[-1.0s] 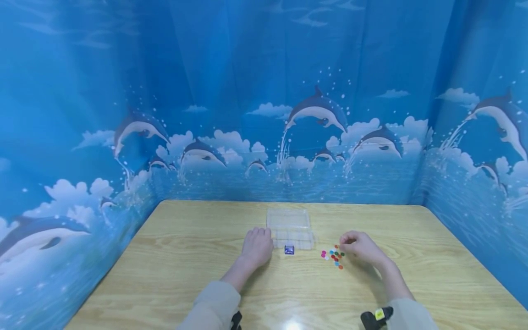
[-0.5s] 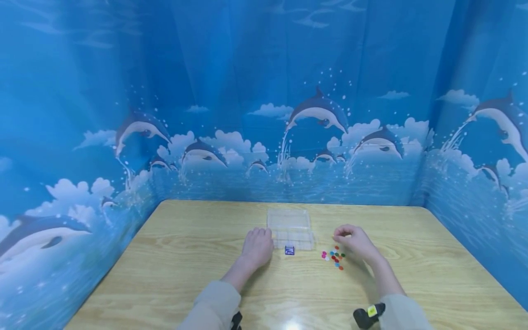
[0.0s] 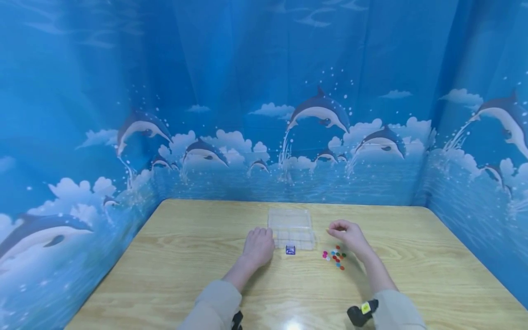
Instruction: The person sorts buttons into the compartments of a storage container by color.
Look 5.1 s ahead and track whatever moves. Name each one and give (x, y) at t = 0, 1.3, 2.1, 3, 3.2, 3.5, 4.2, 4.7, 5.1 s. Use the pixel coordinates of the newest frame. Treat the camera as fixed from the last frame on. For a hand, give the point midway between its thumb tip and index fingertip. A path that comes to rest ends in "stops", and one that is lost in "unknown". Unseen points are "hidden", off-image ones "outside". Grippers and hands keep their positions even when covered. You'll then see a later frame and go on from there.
yellow button: (328, 229) (298, 222) (284, 222) (275, 226) (274, 227) (275, 228) stops
right hand: (328, 230) (298, 222) (284, 222) (276, 225) (275, 225) (275, 225) (277, 224) (283, 221) (292, 221)

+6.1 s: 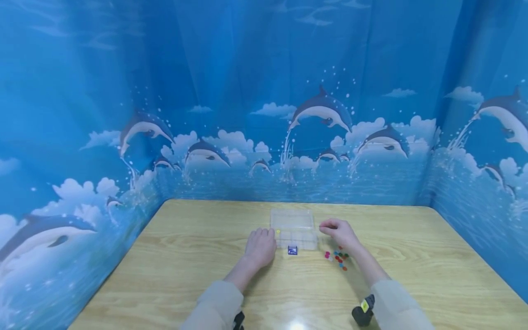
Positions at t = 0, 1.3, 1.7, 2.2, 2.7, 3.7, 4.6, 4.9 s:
orange button: (340, 247) (340, 247) (340, 247) (340, 247) (340, 247) (341, 246) (342, 240) (339, 235)
right hand: (320, 227) (342, 240) (341, 243) (339, 246) (340, 248) (342, 246) (341, 240) (339, 235)

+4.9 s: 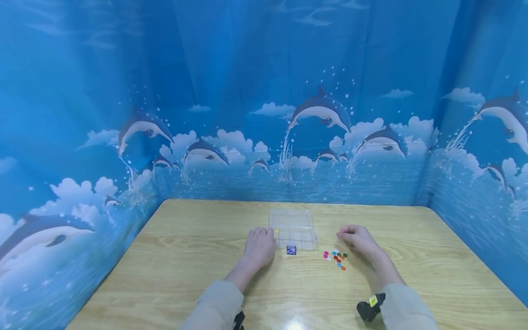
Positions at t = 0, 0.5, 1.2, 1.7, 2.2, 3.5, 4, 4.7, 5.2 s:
orange button: (337, 235) (330, 228) (318, 222) (307, 220) (296, 220) (287, 223) (285, 232) stops
right hand: (337, 235) (331, 228) (319, 222) (308, 221) (297, 221) (287, 223) (288, 223) (295, 221) (309, 223)

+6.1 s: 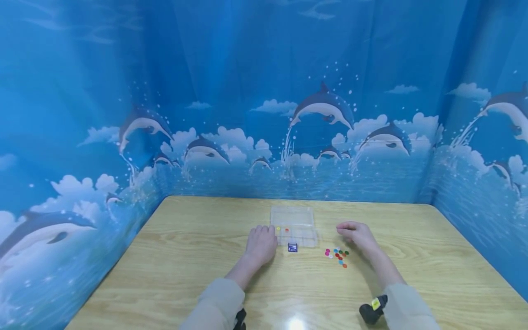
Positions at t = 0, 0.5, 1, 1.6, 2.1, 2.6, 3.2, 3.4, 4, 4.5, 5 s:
orange button: (343, 255) (343, 255) (343, 255) (343, 255) (342, 255) (342, 255) (344, 251) (345, 248) (343, 241) (338, 235) (329, 228)
right hand: (337, 229) (342, 238) (345, 246) (343, 254) (342, 254) (343, 255) (344, 251) (344, 248) (344, 241) (338, 234) (330, 228)

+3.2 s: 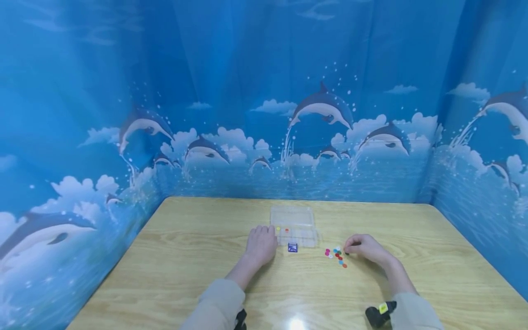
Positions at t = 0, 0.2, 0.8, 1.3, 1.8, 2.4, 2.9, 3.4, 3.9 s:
orange button: (344, 250) (345, 247) (343, 241) (338, 235) (329, 227) (317, 222) (305, 219) (297, 218) (292, 219)
right hand: (344, 250) (344, 247) (344, 240) (338, 234) (330, 228) (318, 221) (306, 219) (299, 218) (292, 219)

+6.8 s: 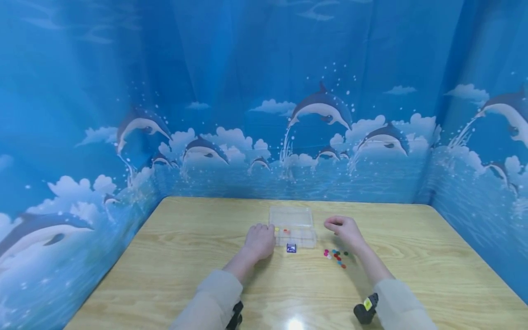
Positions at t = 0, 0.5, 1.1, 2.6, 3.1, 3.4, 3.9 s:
right hand: (325, 223) (337, 230) (344, 249) (343, 262) (342, 265) stops

